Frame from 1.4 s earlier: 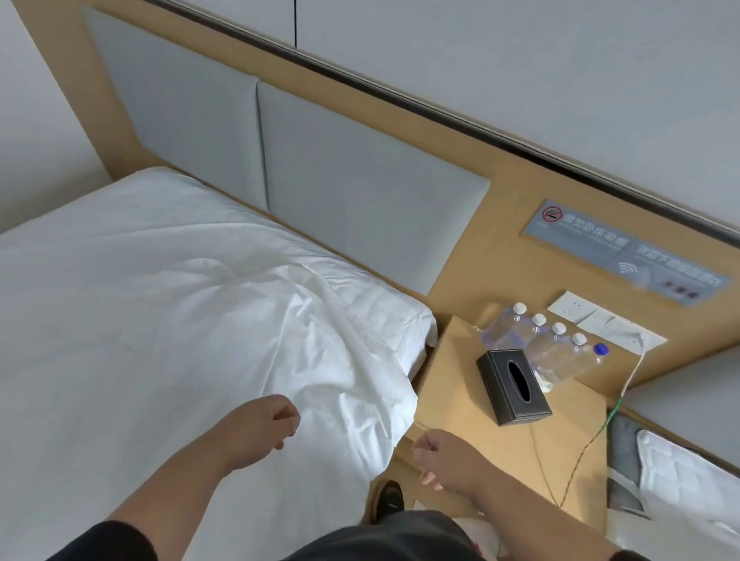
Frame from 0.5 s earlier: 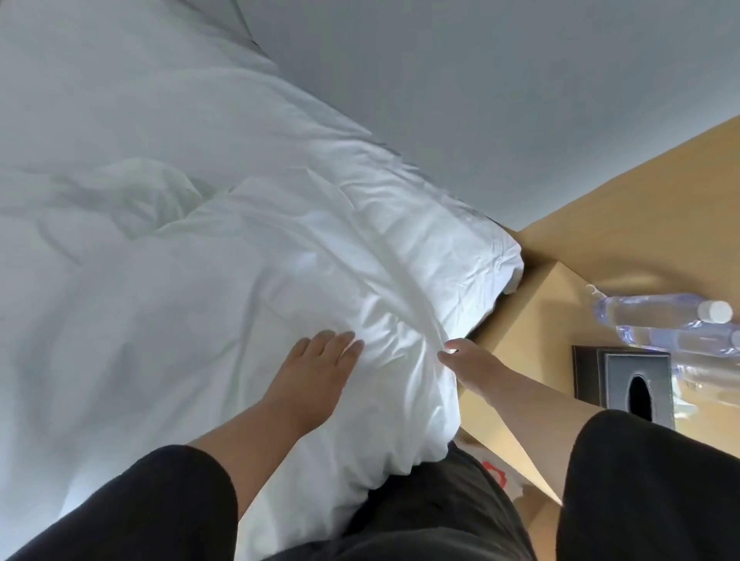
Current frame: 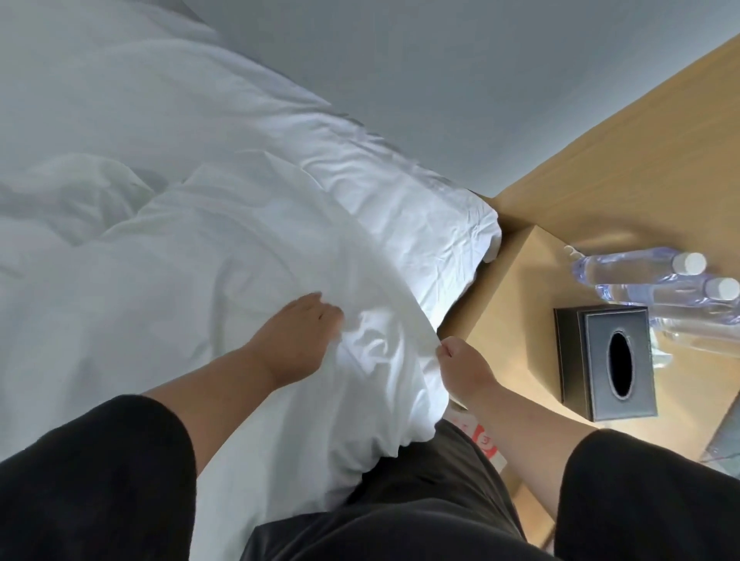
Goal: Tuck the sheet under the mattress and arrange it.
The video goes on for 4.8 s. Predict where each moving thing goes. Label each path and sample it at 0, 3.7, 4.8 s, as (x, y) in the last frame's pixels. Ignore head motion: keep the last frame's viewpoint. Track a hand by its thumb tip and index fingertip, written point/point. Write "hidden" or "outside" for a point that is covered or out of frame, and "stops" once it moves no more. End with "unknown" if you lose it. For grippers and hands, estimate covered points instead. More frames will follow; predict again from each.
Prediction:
white duvet cover sheet: (220, 289) hidden outside

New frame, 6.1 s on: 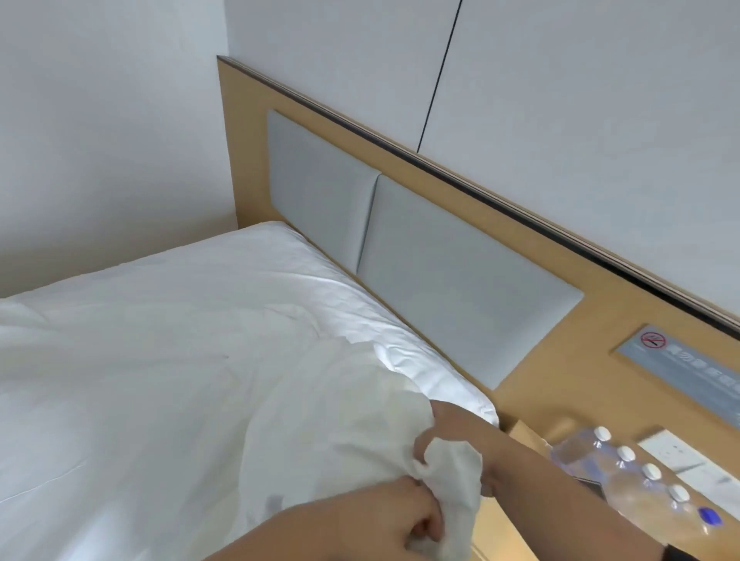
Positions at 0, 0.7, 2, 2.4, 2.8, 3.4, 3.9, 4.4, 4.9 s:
white duvet cover sheet: (266, 422) (395, 471) (379, 465) (377, 423) (350, 446) (331, 463) (368, 368) (296, 414) (257, 395)
left hand: outside (381, 366)/(389, 377) (390, 462)/(387, 452) (446, 382)/(442, 361) (427, 386)/(404, 405) (298, 423)/(289, 427) (307, 176)/(303, 188) (304, 304)/(301, 312) (375, 399)/(387, 377)
right hand: (411, 455)/(399, 434) (526, 538)/(493, 515) (501, 533)/(481, 522) (534, 417)/(524, 405) (446, 447)/(456, 449) (457, 511)/(492, 504) (470, 380)/(479, 366) (419, 387)/(406, 393) (427, 371)/(414, 386)

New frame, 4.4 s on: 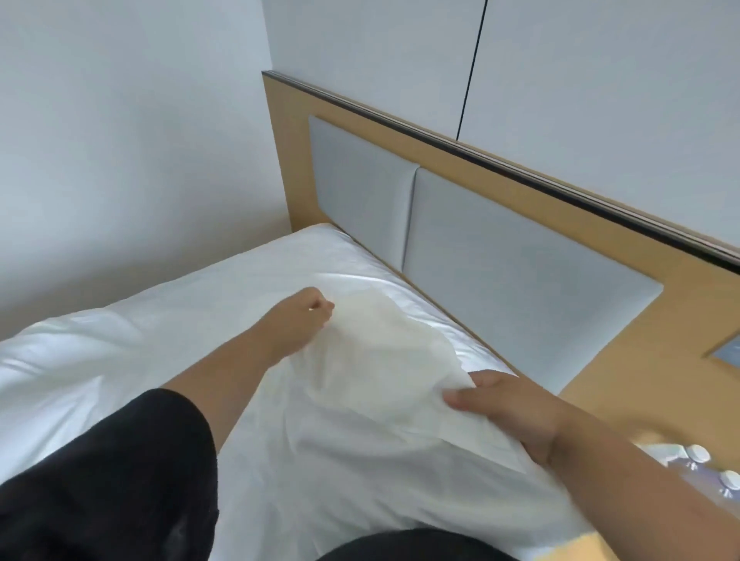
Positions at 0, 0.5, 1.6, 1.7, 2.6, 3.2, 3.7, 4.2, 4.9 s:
white duvet cover sheet: (318, 422) (285, 401) (323, 406) (304, 411) (276, 418) (372, 451) (403, 451) (392, 462) (393, 441)
left hand: (330, 311)/(327, 318) (403, 408)/(417, 385) (436, 454)/(431, 460) (411, 449)/(399, 469) (406, 504)/(434, 428) (441, 390)/(423, 377) (466, 370)/(422, 356) (454, 406)/(454, 405) (419, 330)/(378, 334)
right hand: (440, 400)/(431, 405) (457, 381)/(446, 395) (451, 451)/(435, 453) (436, 452)/(422, 454) (424, 525)/(403, 516) (515, 520)/(510, 463) (516, 504)/(529, 483) (466, 430)/(462, 454) (513, 440)/(500, 439)

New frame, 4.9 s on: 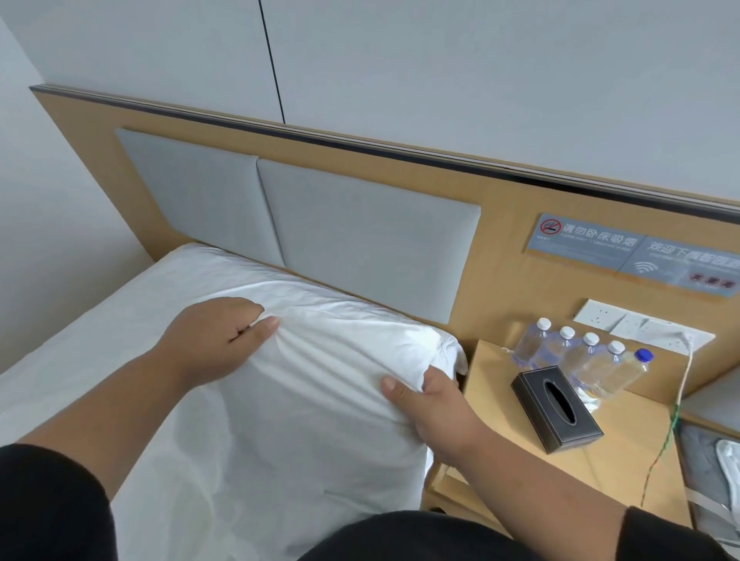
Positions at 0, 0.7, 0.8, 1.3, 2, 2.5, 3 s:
white duvet cover sheet: (277, 428) (309, 421) (320, 424) (352, 435) (353, 421) (338, 408) (368, 338)
left hand: (269, 316)/(233, 335) (291, 346)/(298, 341) (345, 350)/(361, 333) (404, 338)/(396, 361) (383, 363)/(396, 390) (371, 371)/(357, 364) (350, 316)/(347, 319)
right hand: (377, 375)/(380, 380) (402, 392)/(413, 400) (400, 393)/(413, 404) (442, 363)/(449, 384) (408, 371)/(406, 368) (420, 329)/(411, 338) (446, 282)/(437, 286)

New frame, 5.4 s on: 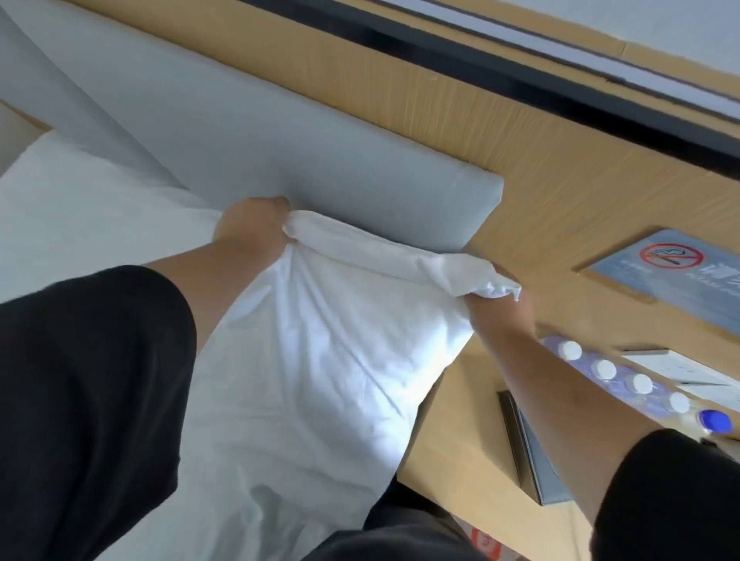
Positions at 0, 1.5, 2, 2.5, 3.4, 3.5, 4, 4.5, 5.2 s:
white duvet cover sheet: (306, 376) (141, 544) stops
left hand: (289, 234)/(279, 221) outside unknown
right hand: (475, 294)/(475, 292) outside outside unknown

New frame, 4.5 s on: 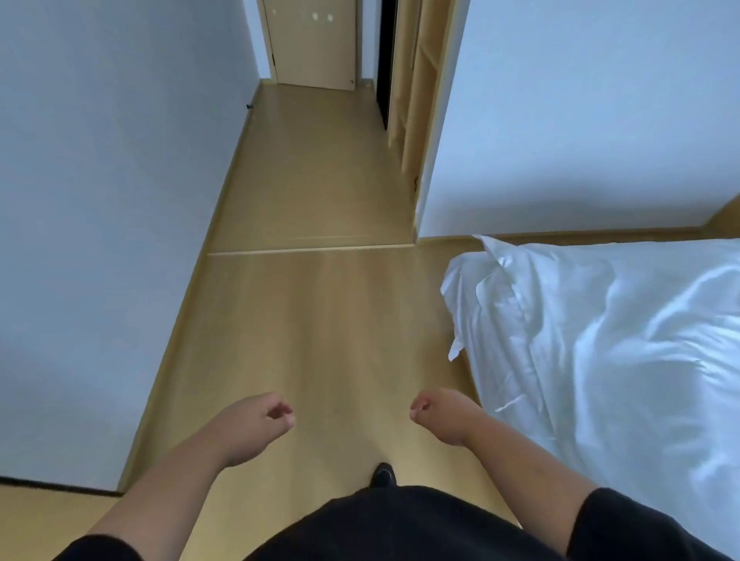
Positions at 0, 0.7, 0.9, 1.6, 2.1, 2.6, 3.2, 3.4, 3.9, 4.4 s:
white duvet cover sheet: (619, 370) (619, 370) (619, 370) (619, 370) (619, 370) (619, 370) (619, 370) (619, 370) (619, 370) outside
left hand: (294, 414)/(294, 408) (331, 191)/(333, 191) (369, 162)/(370, 165) (490, 107)/(492, 111) (581, 101)/(580, 108) (696, 114)/(694, 118) outside outside outside outside
right hand: (411, 412)/(411, 415) (404, 209)/(406, 218) (430, 189)/(430, 199) (524, 127)/(524, 139) (603, 120)/(601, 127) (718, 148)/(713, 155) outside outside outside outside

